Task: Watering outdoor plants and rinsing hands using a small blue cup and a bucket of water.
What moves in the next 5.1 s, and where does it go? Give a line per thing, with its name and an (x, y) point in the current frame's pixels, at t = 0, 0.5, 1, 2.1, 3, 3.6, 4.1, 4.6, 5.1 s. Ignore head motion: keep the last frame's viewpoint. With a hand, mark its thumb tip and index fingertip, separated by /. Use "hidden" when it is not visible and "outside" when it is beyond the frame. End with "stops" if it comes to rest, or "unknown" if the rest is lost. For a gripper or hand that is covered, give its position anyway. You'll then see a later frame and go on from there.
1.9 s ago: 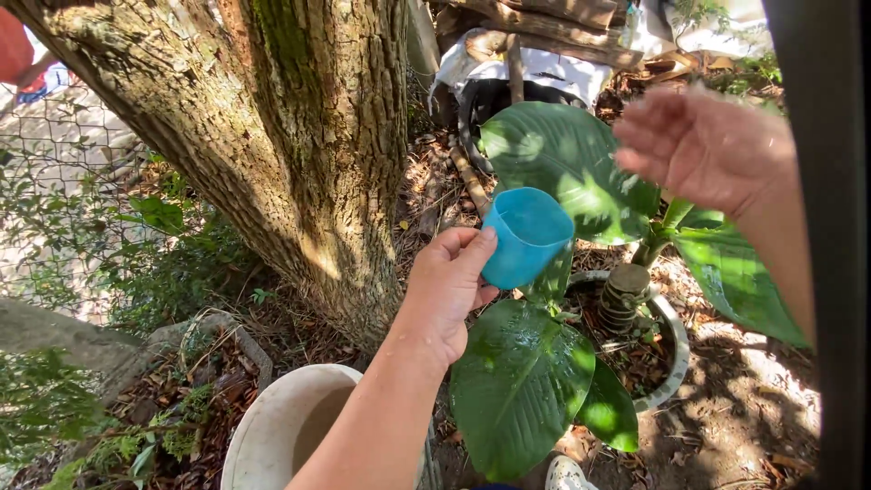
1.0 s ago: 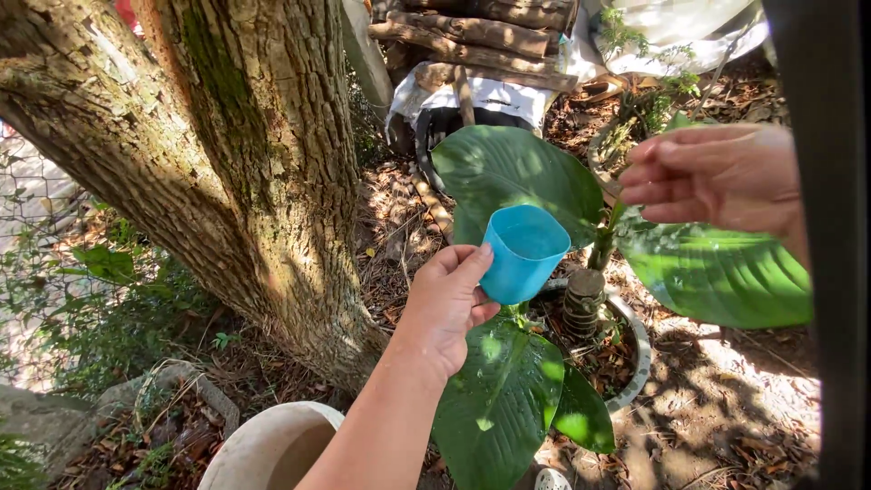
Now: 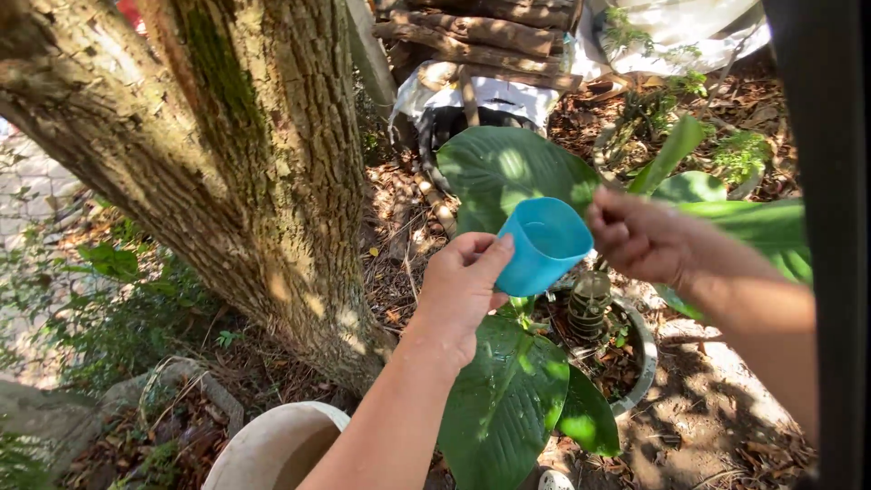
small blue plastic cup: (542, 246) (505, 253) (554, 253) (524, 248) (436, 231) (495, 249) (533, 229) (538, 245) (581, 235)
left hand: (512, 240)/(507, 247) (471, 251)/(474, 256) (541, 254)/(526, 253) (487, 248)/(491, 255) (400, 230)/(398, 241) (470, 251)/(467, 252) (497, 223)/(500, 228) (510, 238)/(510, 243) (564, 233)/(555, 236)
right hand: (601, 194)/(598, 218) (691, 61)/(670, 56) (588, 251)/(589, 270) (713, 138)/(709, 139) (506, 119)/(475, 154) (573, 194)/(565, 212) (629, 131)/(627, 148) (733, 135)/(732, 144) (616, 221)/(606, 242)

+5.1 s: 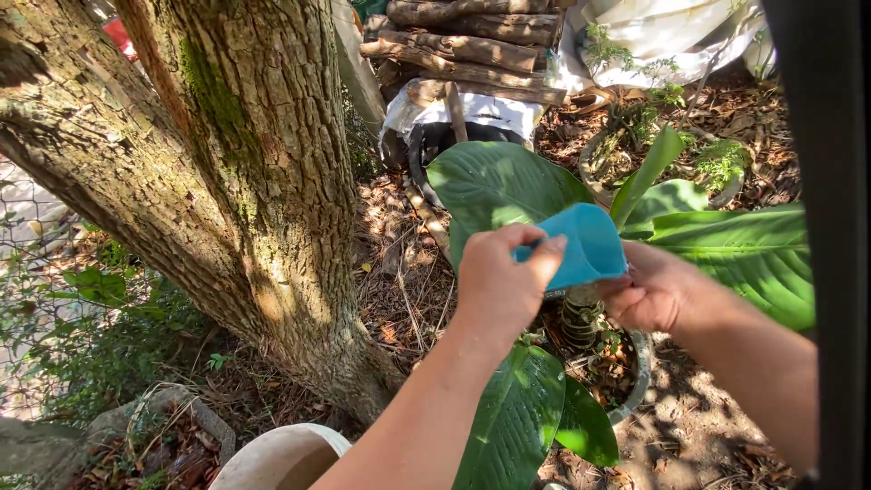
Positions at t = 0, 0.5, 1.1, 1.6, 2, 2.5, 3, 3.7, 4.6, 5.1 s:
small blue plastic cup: (578, 246) (532, 255) (530, 243) (434, 238) (492, 247) (549, 237) (506, 255) (561, 227) (409, 306) (301, 481)
left hand: (561, 245)/(552, 248) (496, 246)/(500, 254) (530, 247)/(518, 243) (401, 238)/(406, 244) (468, 251)/(469, 258) (553, 248)/(537, 245) (474, 252)/(477, 261) (566, 258)/(561, 239) (376, 321)/(387, 316) outside
right hand: (610, 231)/(600, 253) (746, 28)/(723, 46) (584, 241)/(577, 263) (566, 57)/(538, 75) (632, 154)/(625, 163) (596, 230)/(588, 249) (744, 84)/(707, 68) (588, 240)/(582, 257) (624, 108)/(605, 119) (555, 262)/(556, 260)

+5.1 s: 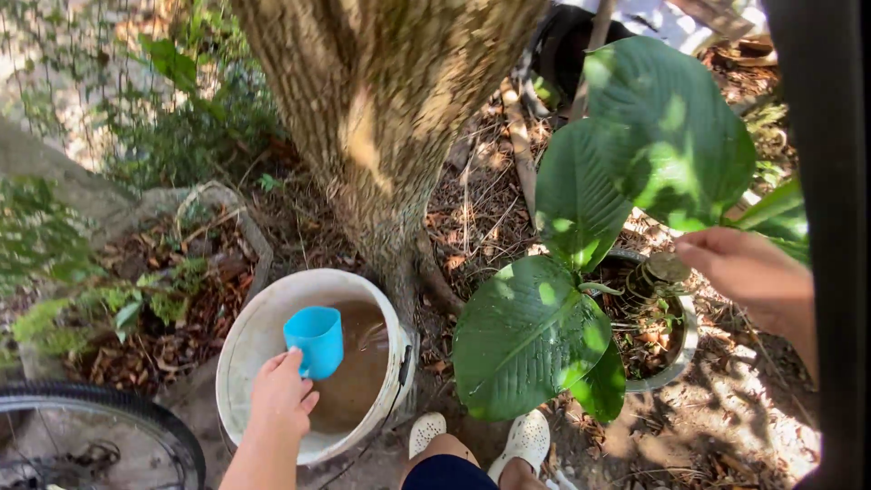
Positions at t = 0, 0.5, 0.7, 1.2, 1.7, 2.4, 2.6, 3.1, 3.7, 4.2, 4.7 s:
small blue plastic cup: (314, 340) (302, 386) (313, 391) (317, 347) (461, 299) outside outside outside outside outside outside
left hand: (293, 352)/(296, 353) (297, 392)/(292, 401) (305, 398)/(299, 402) (294, 363)/(299, 362) (413, 297)/(426, 295) outside (779, 340)/(767, 349) (627, 283)/(625, 303) (759, 283)/(756, 296) (638, 239)/(650, 256) (718, 235)/(715, 241)
right hand: (680, 249)/(673, 247) (547, 255)/(544, 260) (554, 297)/(547, 302) (579, 345)/(570, 347) (561, 413)/(597, 311) outside outside (822, 463)/outside outside (849, 462)/outside outside

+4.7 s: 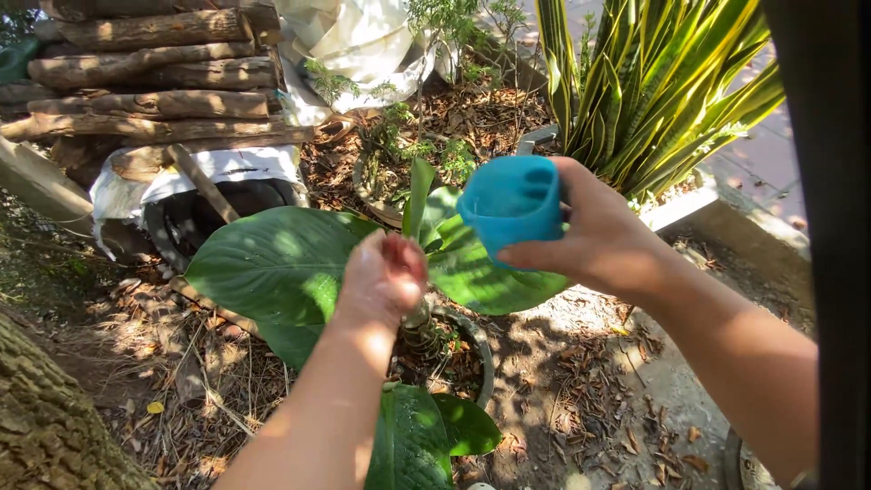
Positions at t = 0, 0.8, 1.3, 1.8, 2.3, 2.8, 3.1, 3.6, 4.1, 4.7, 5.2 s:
small blue plastic cup: (512, 208) (535, 226) (610, 198) (612, 223) (493, 188) (528, 205) (535, 208) (432, 187) (487, 198) (451, 228) (440, 166)
left hand: (390, 237)/(389, 244) (425, 259)/(438, 264) (477, 155)/(497, 168) (397, 169)/(423, 174) (405, 266)/(412, 272) (331, 119)/(373, 118) (323, 176)/(356, 174) (371, 278)/(385, 285) (299, 176)/(306, 177) (322, 298)/(339, 291) (347, 234)/(362, 245)
right hand: (506, 272)/(520, 177) (543, 291)/(540, 182) (597, 256)/(638, 164) (602, 282)/(629, 192) (506, 254)/(497, 145) (531, 261)/(546, 164) (538, 271)/(546, 169) (464, 251)/(431, 139) (490, 259)/(498, 156) (473, 287)/(438, 182) (455, 234)/(445, 120)

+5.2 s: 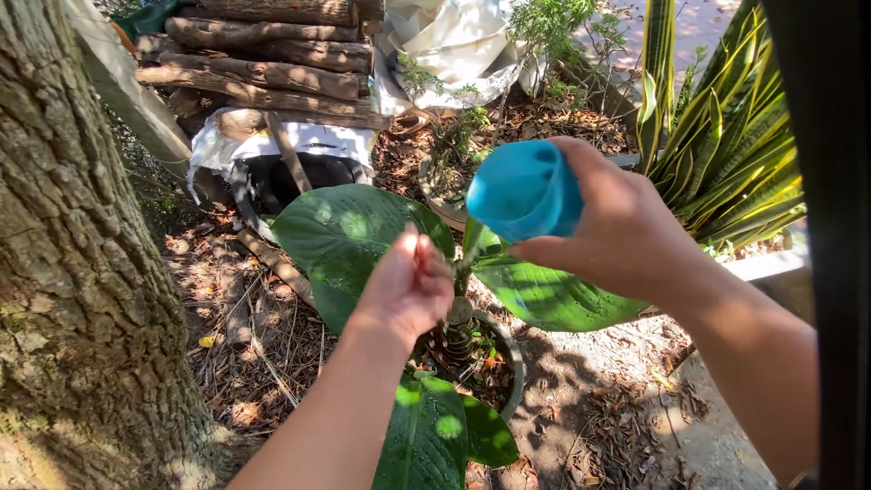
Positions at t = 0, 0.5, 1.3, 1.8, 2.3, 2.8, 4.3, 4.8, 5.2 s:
small blue plastic cup: (525, 193) (552, 229) (588, 196) (602, 238) (623, 217) (669, 253) (537, 250) (425, 214) (396, 182)
left hand: (406, 231)/(419, 245) (328, 185)/(362, 191) (431, 172)/(454, 184) (415, 201)/(447, 214) (476, 250)/(500, 266) (500, 181)/(533, 206) (497, 218)/(521, 209) (449, 238)/(405, 165) (419, 187)/(365, 144)
right hand: (522, 261)/(543, 150) (548, 294)/(566, 186) (573, 252)/(611, 156) (595, 300)/(619, 196) (614, 281)/(656, 174) (659, 310)/(700, 217) (539, 302)/(535, 217) (499, 225)/(483, 250) (472, 204)/(470, 207)

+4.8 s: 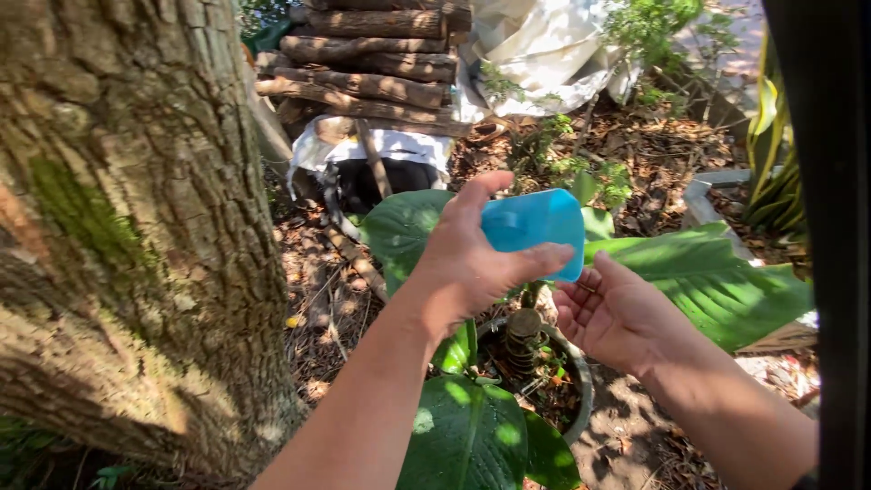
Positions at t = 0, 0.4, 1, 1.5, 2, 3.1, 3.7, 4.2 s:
small blue plastic cup: (535, 234) (506, 197) (507, 228) (615, 246) (502, 212) (486, 275) outside outside
left hand: (563, 266)/(516, 179) (537, 208)/(475, 153) (518, 214)/(480, 201) (636, 296)/(608, 193) (532, 218)/(474, 176) (528, 315)/(497, 242) outside outside
right hand: (595, 248)/(574, 271) (565, 220)/(563, 224) (764, 109)/(736, 90) (615, 263)/(605, 272) (661, 142)/(654, 153) (652, 220)/(622, 228) (611, 287)/(598, 270) (549, 310)/(547, 308)

